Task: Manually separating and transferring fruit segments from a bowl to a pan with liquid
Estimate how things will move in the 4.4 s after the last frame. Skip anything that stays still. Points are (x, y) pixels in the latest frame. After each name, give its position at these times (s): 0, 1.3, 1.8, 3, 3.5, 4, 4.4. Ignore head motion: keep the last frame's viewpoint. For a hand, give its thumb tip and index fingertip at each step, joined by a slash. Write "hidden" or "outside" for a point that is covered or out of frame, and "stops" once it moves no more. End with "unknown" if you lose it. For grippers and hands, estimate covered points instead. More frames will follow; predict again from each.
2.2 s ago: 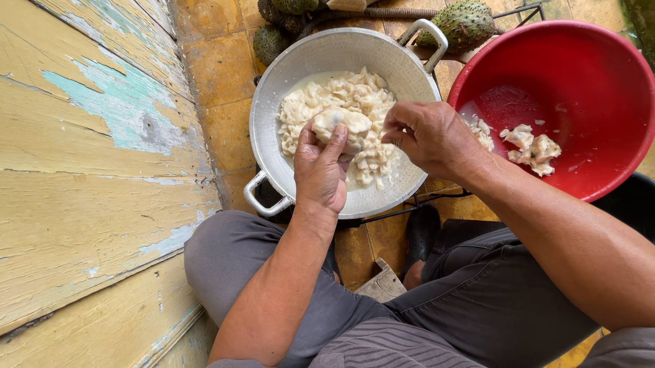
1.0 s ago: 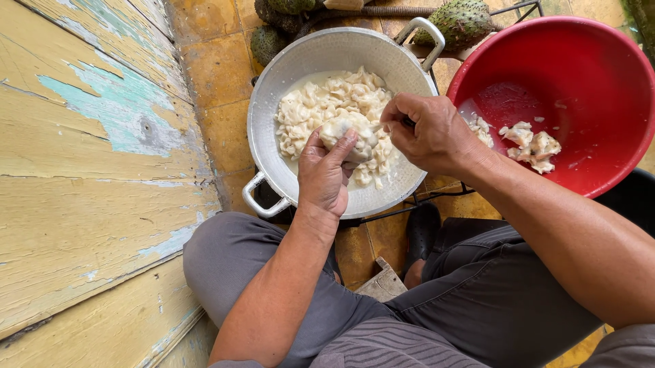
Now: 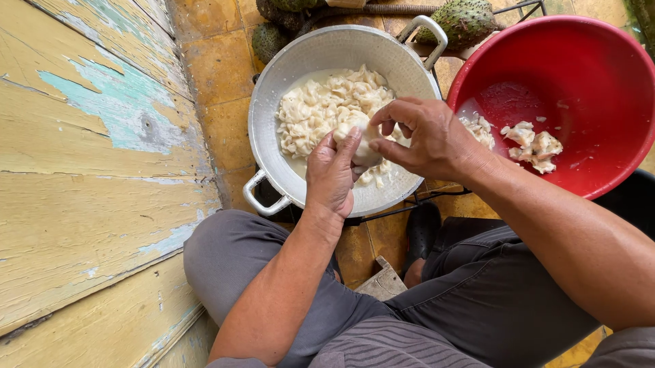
chunk of white soursop pulp: (357, 141) (357, 133) (359, 133) (354, 135) (343, 130) (332, 126) (326, 124)
left hand: (358, 131)/(352, 127) (366, 137)/(349, 128) (366, 137)/(350, 125) (359, 141)/(340, 127) (353, 140)/(326, 123) (347, 139)/(320, 122) (347, 135)/(315, 119)
right hand: (379, 133)/(385, 132) (386, 143)/(393, 140) (392, 138)/(398, 141) (394, 126)/(394, 134) (397, 128)/(395, 123) (356, 152)/(355, 146) (350, 142)/(354, 144)

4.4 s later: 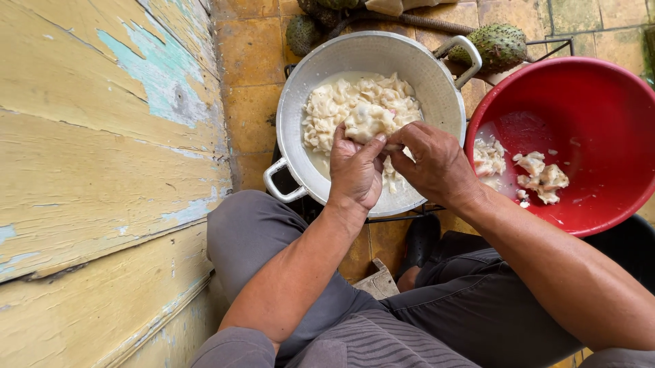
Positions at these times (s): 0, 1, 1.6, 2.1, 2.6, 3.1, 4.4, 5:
chunk of white soursop pulp: (368, 123) (369, 122) (374, 116) (356, 108) (369, 117) (364, 112) (383, 122) (368, 115)
left hand: (384, 136)/(355, 117) (383, 132)/(356, 118) (372, 121)/(354, 114) (354, 116)/(337, 109) (373, 130)/(353, 118) (362, 122)/(344, 114) (390, 134)/(366, 117) (370, 126)/(350, 113)
right hand: (391, 144)/(394, 147) (390, 139)/(397, 147) (411, 142)/(412, 151) (422, 129)/(416, 133) (402, 143)/(402, 144) (399, 146)/(405, 133) (415, 132)/(413, 129) (420, 139)/(424, 134)

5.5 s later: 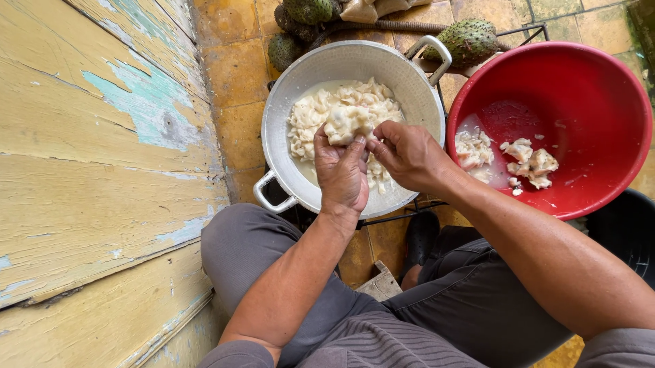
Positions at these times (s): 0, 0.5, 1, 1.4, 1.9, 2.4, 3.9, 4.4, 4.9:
chunk of white soursop pulp: (349, 123) (334, 122) (352, 126) (354, 127) (336, 123) (358, 129) (358, 139) (351, 135) (353, 135)
left hand: (362, 137)/(333, 122) (345, 132)/(318, 121) (350, 133)/(336, 128) (359, 133)/(336, 127) (337, 125)/(320, 120) (360, 133)/(343, 128) (368, 139)/(346, 136) (357, 133)/(335, 133) (359, 132)/(337, 130)
right hand: (374, 143)/(373, 147) (390, 145)/(394, 148) (370, 146)/(379, 136) (373, 144)/(383, 156) (392, 151)/(386, 134) (378, 141)/(385, 133) (377, 142)/(386, 155) (380, 140)/(378, 140) (388, 126)/(387, 133)

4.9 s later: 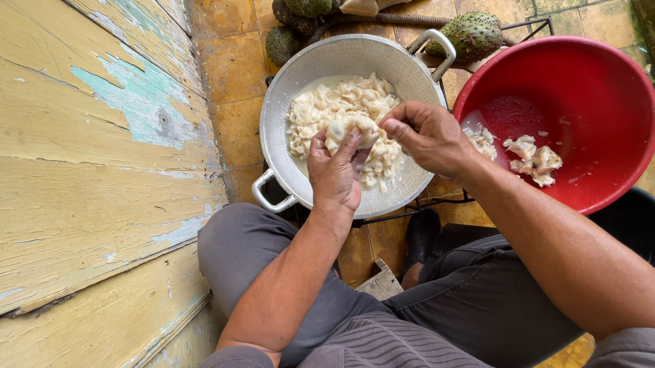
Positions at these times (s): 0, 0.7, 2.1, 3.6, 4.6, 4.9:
chunk of white soursop pulp: (351, 132) (352, 128) (346, 127) (342, 133) (363, 137) (365, 132)
left hand: (358, 129)/(335, 127) (354, 129)/(334, 127) (340, 121)/(332, 120) (371, 134)/(335, 123) (389, 150)/(361, 129) (391, 152)/(365, 125)
right hand: (387, 123)/(387, 130) (383, 137)/(382, 141) (404, 128)/(404, 132) (395, 145)/(388, 145) (390, 131)/(396, 132) (387, 125)/(395, 125)

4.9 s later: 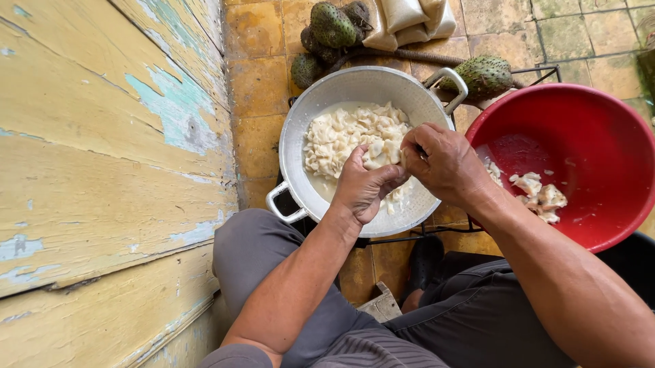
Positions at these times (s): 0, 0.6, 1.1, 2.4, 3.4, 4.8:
chunk of white soursop pulp: (382, 153) (369, 155) (370, 142) (368, 156) (364, 158) (373, 154)
left hand: (405, 174)/(382, 147) (375, 151)/(359, 142) (370, 147)/(355, 139) (381, 157)/(362, 148) (362, 145)/(357, 140) (361, 140)/(371, 137)
right hand: (404, 149)/(411, 150) (425, 138)/(426, 138) (418, 138)/(408, 140) (397, 157)/(391, 153) (409, 140)/(402, 143) (407, 146)/(407, 146)

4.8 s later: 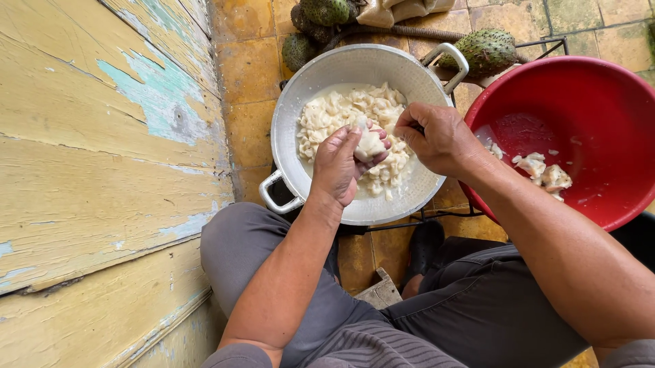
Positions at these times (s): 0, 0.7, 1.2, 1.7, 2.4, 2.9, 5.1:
chunk of white soursop pulp: (367, 142) (375, 161) (373, 164) (374, 168) (358, 148) (353, 148) (378, 161)
left hand: (355, 128)/(365, 124) (376, 141)/(373, 150) (369, 151)/(369, 161) (375, 154)/(373, 169) (344, 127)/(351, 137) (335, 129)/(346, 130) (346, 124)/(376, 149)
right hand: (403, 132)/(402, 132) (382, 149)/(385, 137) (379, 153)/(384, 148) (386, 153)/(388, 155) (401, 141)/(399, 149) (378, 194)/(388, 191) (610, 165)/(608, 158)

